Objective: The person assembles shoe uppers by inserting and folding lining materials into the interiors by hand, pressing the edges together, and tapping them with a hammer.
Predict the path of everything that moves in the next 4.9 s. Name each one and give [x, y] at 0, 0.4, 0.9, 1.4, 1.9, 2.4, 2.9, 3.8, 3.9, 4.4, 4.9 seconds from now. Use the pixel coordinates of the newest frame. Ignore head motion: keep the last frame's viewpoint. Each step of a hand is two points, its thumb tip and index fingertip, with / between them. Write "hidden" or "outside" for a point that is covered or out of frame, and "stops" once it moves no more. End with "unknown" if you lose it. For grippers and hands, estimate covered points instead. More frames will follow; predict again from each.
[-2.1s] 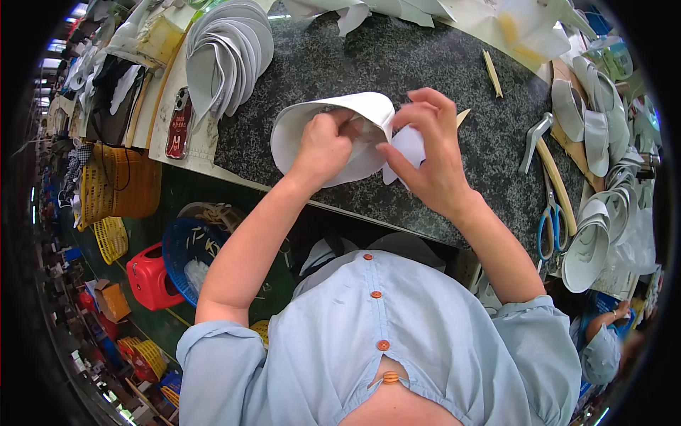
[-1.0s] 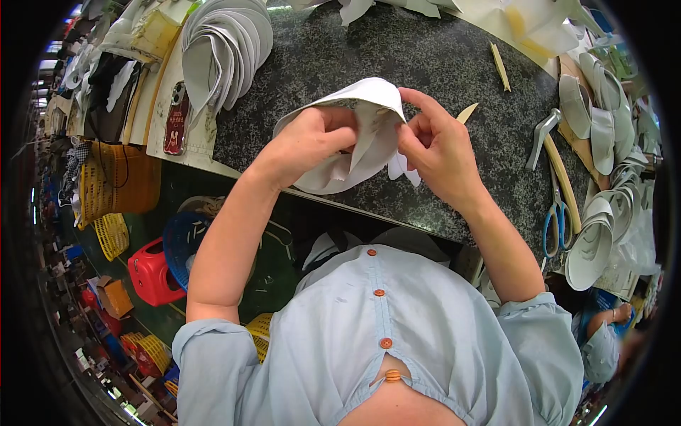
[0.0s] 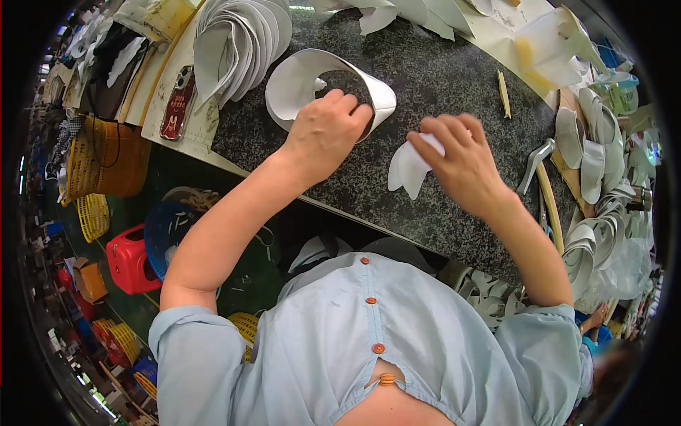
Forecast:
white shoe upper with lining: [328, 94] [350, 119] [358, 108] [358, 114] [359, 115] [356, 109] [370, 112] [389, 101] [389, 101] [379, 117] [367, 110]
left hand: [355, 123]/[358, 119] [369, 131]/[370, 118] [385, 121]/[390, 119] [388, 120]/[389, 121] [385, 118]/[388, 118] [391, 120]/[391, 118] [415, 158]/[409, 140] [344, 107]/[357, 64] [339, 106]/[354, 64] [362, 105]/[371, 69] [361, 118]/[365, 75]
right hand: [433, 155]/[415, 134] [434, 167]/[420, 151] [427, 151]/[424, 140] [422, 148]/[419, 141] [419, 144]/[419, 144] [430, 176]/[418, 162] [455, 139]/[455, 123] [389, 143]/[408, 132] [390, 140]/[408, 126] [410, 75]/[405, 101] [387, 81]/[395, 84]

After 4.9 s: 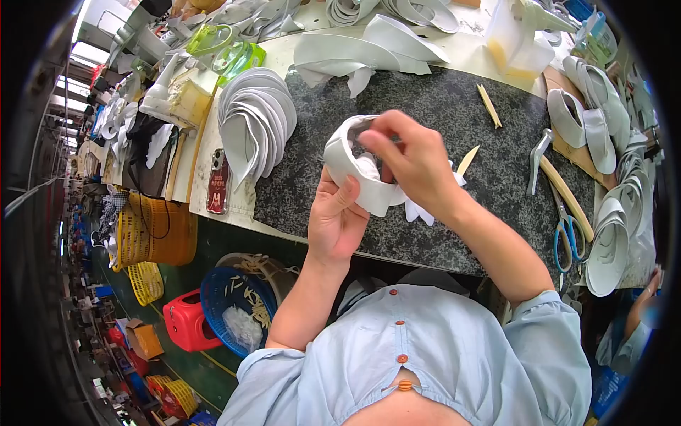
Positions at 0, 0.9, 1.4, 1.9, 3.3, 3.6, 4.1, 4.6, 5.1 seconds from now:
white shoe upper with lining: [367, 165] [390, 156] [391, 144] [315, 128] [240, 174] stops
white shoe upper with lining: [606, 262] [606, 262] [606, 262] [606, 262] [393, 154] [399, 154] [401, 155] [400, 159] [370, 167]
left hand: [349, 179]/[348, 143] [353, 196]/[350, 155] [349, 185]/[360, 151] [358, 179]/[362, 167] [372, 197]/[372, 194] [370, 200]/[370, 195] [370, 200]/[370, 193] [369, 206]/[370, 196] [359, 207]/[366, 193]
right hand: [365, 143]/[374, 142] [360, 197]/[367, 180] [355, 184]/[363, 168] [388, 197]/[382, 182] [415, 194]/[411, 190] [422, 196]/[416, 192] [414, 200]/[411, 195] [416, 205]/[407, 196] [405, 215]/[387, 190]

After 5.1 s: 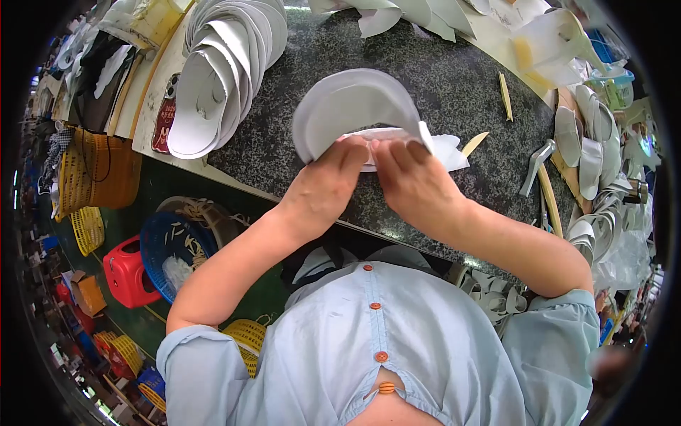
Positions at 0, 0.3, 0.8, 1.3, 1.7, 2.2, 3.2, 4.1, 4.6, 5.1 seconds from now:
white shoe upper with lining: [360, 120] [334, 128] [332, 128] [335, 123] [326, 119] [327, 113] [324, 101] [319, 111] stops
left hand: [351, 168]/[364, 153] [325, 178]/[334, 147] [334, 171]/[347, 152] [346, 170]/[343, 144] [336, 158]/[337, 150] [348, 162]/[338, 152] [333, 132]/[335, 124] [343, 151]/[339, 145] stops
right hand: [400, 186]/[386, 154] [411, 195]/[403, 176] [382, 182]/[379, 166] [374, 161]/[370, 149] [366, 176]/[360, 161] [370, 178]/[359, 161] [360, 126]/[358, 129] [362, 153]/[368, 154] [364, 160]/[368, 159] [364, 158]/[362, 155]

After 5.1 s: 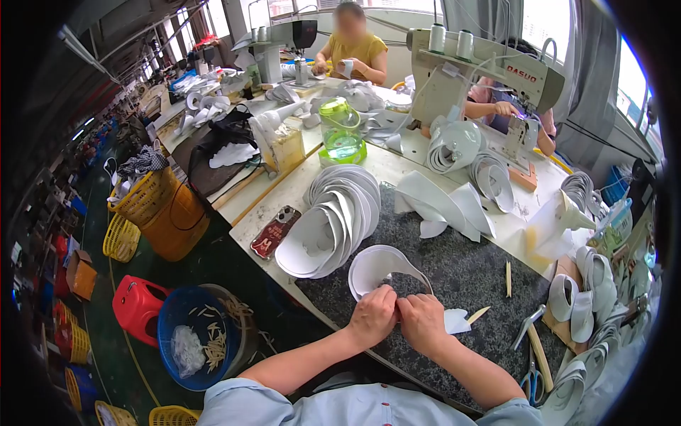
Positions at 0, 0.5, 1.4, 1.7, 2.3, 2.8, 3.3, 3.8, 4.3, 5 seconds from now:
white shoe upper with lining: [387, 277] [386, 278] [384, 283] [385, 283] [387, 287] [391, 289] [387, 303] [385, 307] [389, 296] [387, 302]
left hand: [395, 306]/[393, 301] [394, 310]/[391, 305] [395, 312]/[391, 305] [395, 312]/[391, 304] [388, 308]/[389, 299] [390, 307]/[396, 303] [383, 317]/[397, 310] [381, 320]/[394, 312] stops
right hand: [403, 314]/[403, 311] [403, 319]/[403, 316] [401, 320]/[401, 316] [401, 320]/[401, 316] [408, 315]/[408, 310] [409, 341]/[402, 319] [404, 336]/[400, 319] [415, 345]/[403, 324] [413, 329]/[408, 308] [417, 339]/[408, 326]

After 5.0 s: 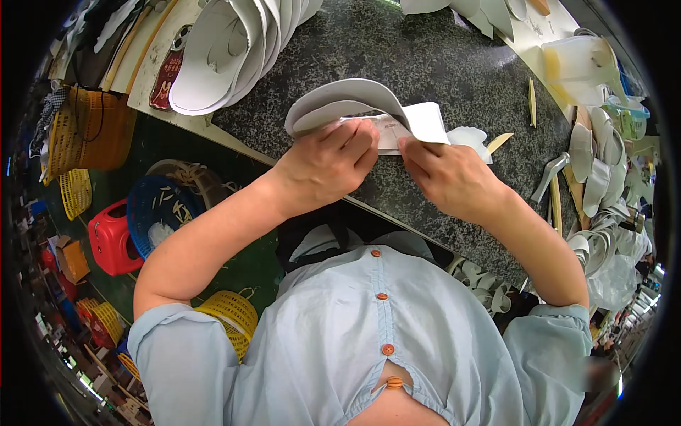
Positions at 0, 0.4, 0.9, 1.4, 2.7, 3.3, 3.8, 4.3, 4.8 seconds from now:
white shoe upper with lining: [364, 117] [359, 105] [342, 96] [368, 96] [350, 86] [412, 89] stops
hammer with wooden handle: [555, 193] [555, 193] [555, 193] [555, 192] [513, 178] [542, 151] [537, 143] stops
left hand: [355, 158]/[372, 133] [347, 159]/[364, 137] [336, 165]/[360, 138] [378, 166]/[398, 139] [426, 94]/[457, 82] unknown
right hand: [421, 178]/[405, 155] [404, 164]/[401, 145] [460, 194]/[448, 177] [552, 201]/[563, 180] [499, 187]/[497, 164] [541, 146]/[534, 149] [533, 136]/[529, 139] stops

